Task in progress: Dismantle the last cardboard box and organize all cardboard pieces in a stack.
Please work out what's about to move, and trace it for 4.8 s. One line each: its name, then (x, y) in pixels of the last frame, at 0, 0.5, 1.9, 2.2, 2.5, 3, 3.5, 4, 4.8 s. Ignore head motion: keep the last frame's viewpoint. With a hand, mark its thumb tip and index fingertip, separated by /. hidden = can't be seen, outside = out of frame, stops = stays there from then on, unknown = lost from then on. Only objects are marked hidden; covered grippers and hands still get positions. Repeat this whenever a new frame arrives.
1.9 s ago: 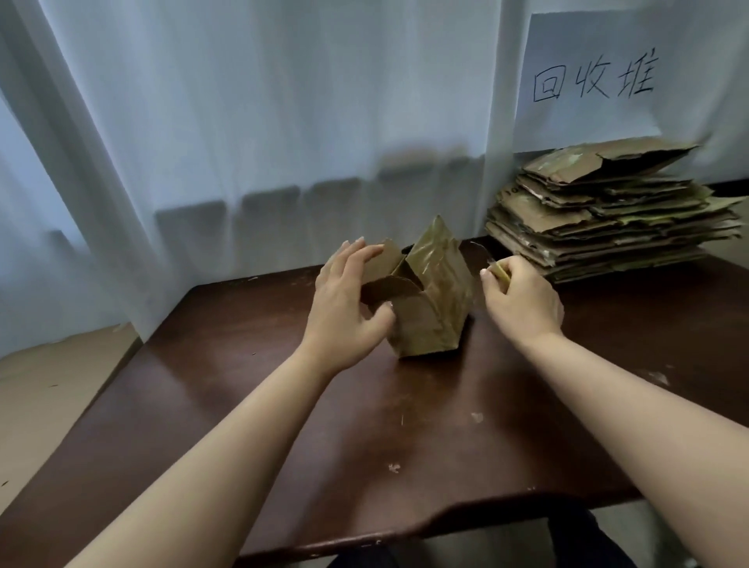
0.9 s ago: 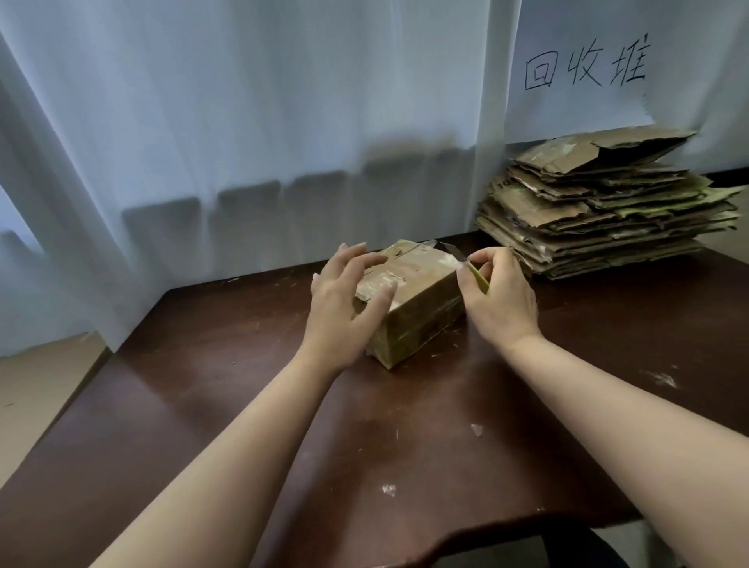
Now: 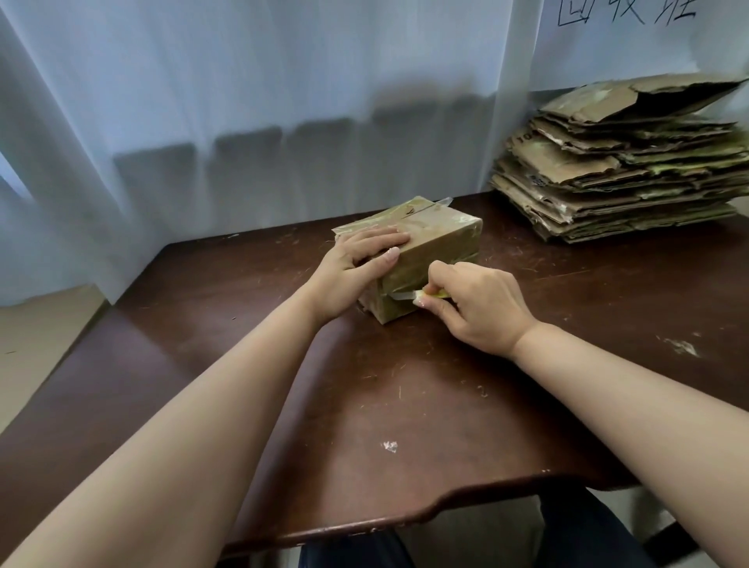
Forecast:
small taped cardboard box: (417, 253) (416, 251) (410, 260) (411, 262) (412, 262) (411, 262) (411, 261) (410, 261) (399, 257)
yellow utility knife: (431, 295) (420, 294) (496, 262) (497, 259) (491, 263) (496, 257) (492, 257) (489, 268) (497, 274)
left hand: (397, 250)/(409, 235) (398, 255)/(409, 237) (407, 241)/(403, 235) (440, 232)/(443, 218) (439, 232)/(442, 217) (438, 231)/(440, 216) (438, 230)/(440, 217) (436, 230)/(440, 217) (410, 234)/(408, 221)
right hand: (418, 294)/(435, 293) (422, 291)/(437, 287) (496, 253)/(498, 267) (501, 252)/(498, 265) (494, 255)/(494, 263) (501, 251)/(500, 258) (495, 251)/(492, 259) (495, 262)/(498, 270) (503, 264)/(508, 271)

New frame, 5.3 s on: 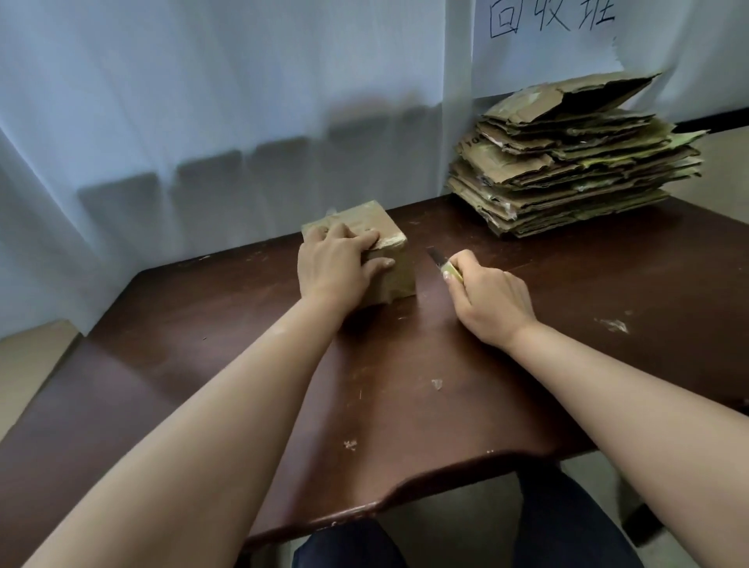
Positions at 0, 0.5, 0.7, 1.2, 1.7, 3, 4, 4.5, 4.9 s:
small taped cardboard box: (367, 252) (372, 251) (372, 252) (370, 253) (368, 254) (366, 269) stops
yellow utility knife: (451, 272) (438, 269) (437, 267) (436, 269) (433, 267) (452, 266) (402, 269) (402, 278) (395, 275)
left hand: (390, 254)/(376, 232) (392, 250)/(380, 226) (392, 249)/(380, 227) (391, 251)/(380, 228) (395, 249)/(382, 232) (395, 268)/(353, 248) (338, 300)/(337, 265) (352, 286)/(349, 242) (349, 288)/(348, 242)
right hand: (447, 267)/(451, 265) (436, 269)/(440, 264) (437, 266)/(439, 262) (435, 271)/(436, 265) (434, 272)/(438, 265) (447, 269)/(447, 271) (388, 292)/(397, 247) (399, 294)/(415, 251) (389, 295)/(410, 251)

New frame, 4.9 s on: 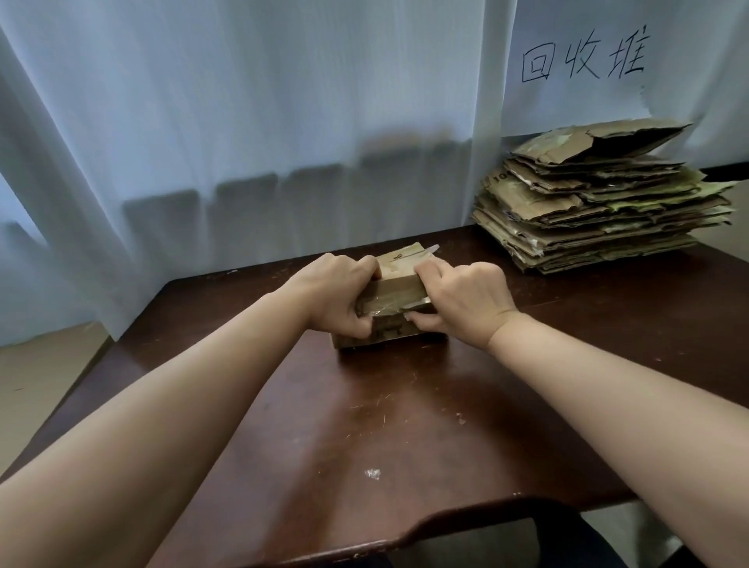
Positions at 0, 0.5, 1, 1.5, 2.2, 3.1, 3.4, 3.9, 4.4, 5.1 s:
small taped cardboard box: (394, 295) (388, 292) (385, 298) (382, 289) (390, 292) (400, 282) (399, 291) (387, 296) (393, 308) (404, 312)
yellow utility knife: (421, 305) (415, 286) (433, 278) (410, 319) (459, 321) (469, 270) (479, 275) (485, 272) (491, 266) (450, 231)
left hand: (377, 314)/(378, 269) (358, 293)/(357, 251) (335, 305)/(354, 292) (362, 283)/(353, 291) (359, 309)/(357, 293) (376, 303)/(361, 287) (366, 311)/(355, 291) (323, 328)/(329, 283) (320, 335)/(336, 290) (360, 271)/(373, 278)
right hand: (414, 323)/(437, 282) (428, 299)/(441, 266) (408, 290)/(419, 282) (402, 315)/(392, 290) (439, 314)/(440, 307) (427, 285)/(453, 279) (447, 288)/(446, 279) (435, 287)/(447, 272) (449, 265)/(447, 273) (442, 229)/(430, 237)

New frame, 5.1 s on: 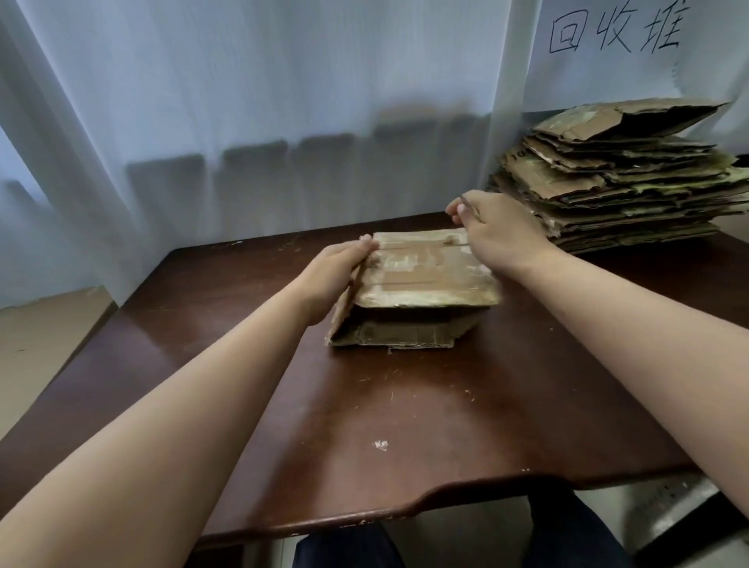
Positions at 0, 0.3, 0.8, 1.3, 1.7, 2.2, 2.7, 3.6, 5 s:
small taped cardboard box: (415, 288) (432, 304) (429, 317) (428, 338) (419, 335) (425, 325) (425, 326) (416, 323) (604, 34)
yellow utility knife: (468, 206) (458, 259) (460, 291) (462, 301) (461, 295) (496, 251) hidden hidden (529, 316)
left hand: (373, 244)/(385, 252) (411, 284)/(403, 268) (424, 310)/(403, 276) (418, 326)/(390, 295) (428, 322)/(397, 282) (376, 281)/(367, 262) (381, 307)/(365, 280) (377, 306)/(329, 267) (563, 64)/(513, 21)
right hand: (460, 203)/(446, 212) (453, 262)/(453, 271) (464, 289)/(454, 263) (463, 305)/(451, 290) (463, 296)/(455, 287) (496, 250)/(497, 251) (509, 285)/(546, 265) (451, 280)/(480, 257) (660, 32)/outside

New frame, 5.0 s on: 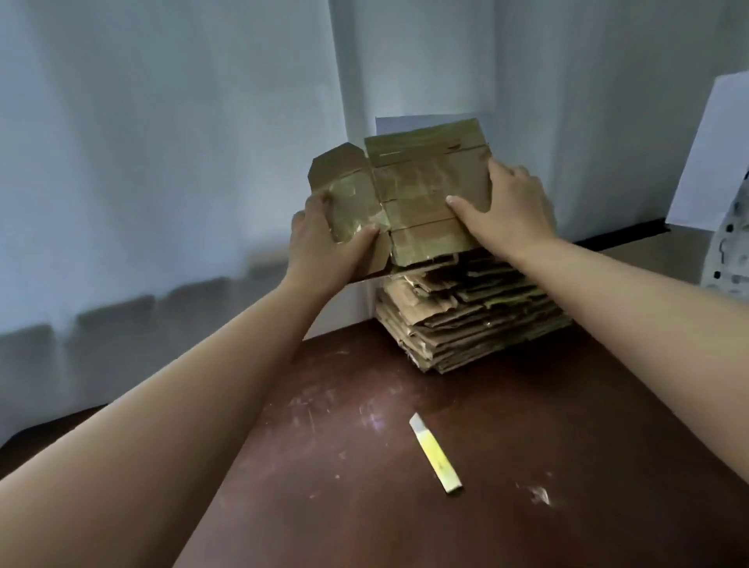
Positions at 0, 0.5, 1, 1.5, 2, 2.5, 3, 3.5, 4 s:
small taped cardboard box: (407, 197) (459, 182) (452, 250) (468, 264) (468, 286) (466, 283) (462, 285) (464, 263) (466, 236)
left hand: (377, 225)/(332, 190) (452, 201)/(423, 168) (442, 263)/(416, 249) (474, 257)/(459, 243) (470, 274)/(458, 263) (463, 273)/(446, 258) (463, 277)/(444, 263) (460, 253)/(438, 239) (459, 225)/(449, 218)
right hand: (448, 193)/(486, 161) (487, 177)/(502, 151) (461, 231)/(468, 211) (465, 254)/(466, 241) (465, 270)/(466, 257) (466, 270)/(476, 249) (465, 268)/(476, 252) (471, 244)/(474, 233) (474, 224)/(478, 211)

